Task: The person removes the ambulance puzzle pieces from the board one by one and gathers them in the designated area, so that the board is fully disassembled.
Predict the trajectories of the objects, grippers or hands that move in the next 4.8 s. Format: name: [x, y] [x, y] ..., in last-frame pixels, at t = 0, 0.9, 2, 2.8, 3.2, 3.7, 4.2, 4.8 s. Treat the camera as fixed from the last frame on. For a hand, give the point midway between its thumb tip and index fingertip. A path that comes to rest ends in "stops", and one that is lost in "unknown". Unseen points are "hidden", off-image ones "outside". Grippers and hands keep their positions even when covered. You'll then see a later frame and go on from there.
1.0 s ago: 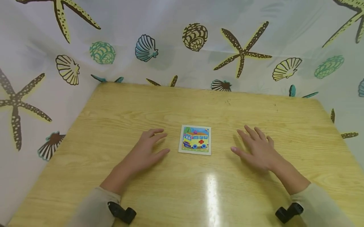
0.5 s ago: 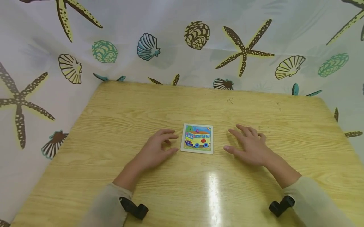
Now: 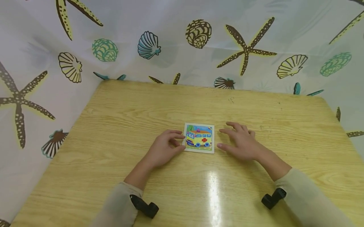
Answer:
puzzle piece with green tree: [191, 128] [191, 128] [189, 128] [191, 128] [191, 127] [190, 128] [191, 129] [209, 126]
right hand: [206, 135] [186, 131] [179, 129] [178, 130] [178, 130] [178, 129] [181, 127] [200, 124]

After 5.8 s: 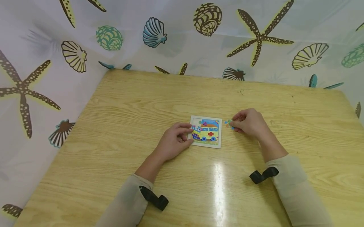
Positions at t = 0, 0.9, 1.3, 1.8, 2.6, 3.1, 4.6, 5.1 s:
blue puzzle piece with red siren: [206, 122] [206, 122] [204, 123] [204, 123] [205, 123] [205, 121] [227, 120] [240, 119]
right hand: [218, 122] [197, 119] [191, 123] [191, 123] [189, 125] [192, 120] [214, 118] [226, 117]

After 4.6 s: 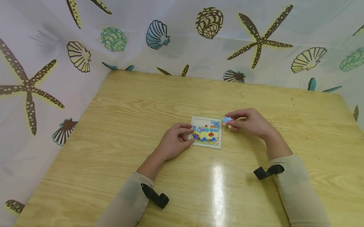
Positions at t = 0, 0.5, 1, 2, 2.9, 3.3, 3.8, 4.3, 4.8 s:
blue puzzle piece with red siren: [227, 120] [241, 120] [247, 125] [248, 126] hidden hidden hidden hidden hidden
right hand: [214, 119] [226, 118] [230, 121] [229, 119] [210, 122] [203, 124] stops

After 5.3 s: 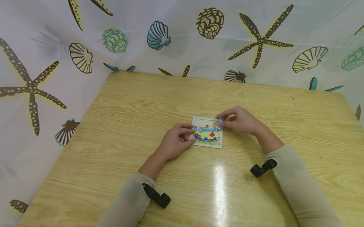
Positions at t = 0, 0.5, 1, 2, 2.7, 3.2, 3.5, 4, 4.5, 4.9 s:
blue corner puzzle piece with orange stripe: [219, 124] [230, 123] [247, 125] [268, 128] [266, 128] hidden hidden hidden [268, 129] [268, 129]
right hand: [206, 121] [218, 121] [232, 122] [250, 125] [248, 121] [233, 124] [226, 124] [214, 125] [199, 126] [192, 127]

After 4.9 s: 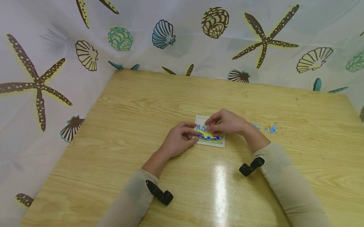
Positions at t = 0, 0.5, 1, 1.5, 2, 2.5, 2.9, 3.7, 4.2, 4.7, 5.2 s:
puzzle piece with ambulance windshield: [201, 128] [201, 128] [202, 127] [206, 129] [219, 128] [232, 131] [235, 134] stops
right hand: [195, 125] [192, 128] [194, 126] [198, 126] [209, 125] [221, 127] [222, 130] [220, 127] [210, 125] [199, 127] [198, 127]

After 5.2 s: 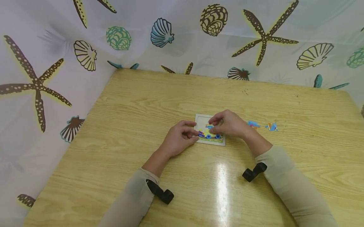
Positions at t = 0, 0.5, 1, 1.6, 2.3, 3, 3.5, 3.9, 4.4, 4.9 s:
yellow puzzle piece with blue window: [209, 128] [211, 128] [210, 127] [216, 129] [236, 129] [249, 133] [250, 133] hidden hidden hidden
right hand: [198, 126] [198, 127] [199, 123] [207, 125] [227, 127] [239, 132] [239, 131] [228, 126] [214, 126] [208, 130]

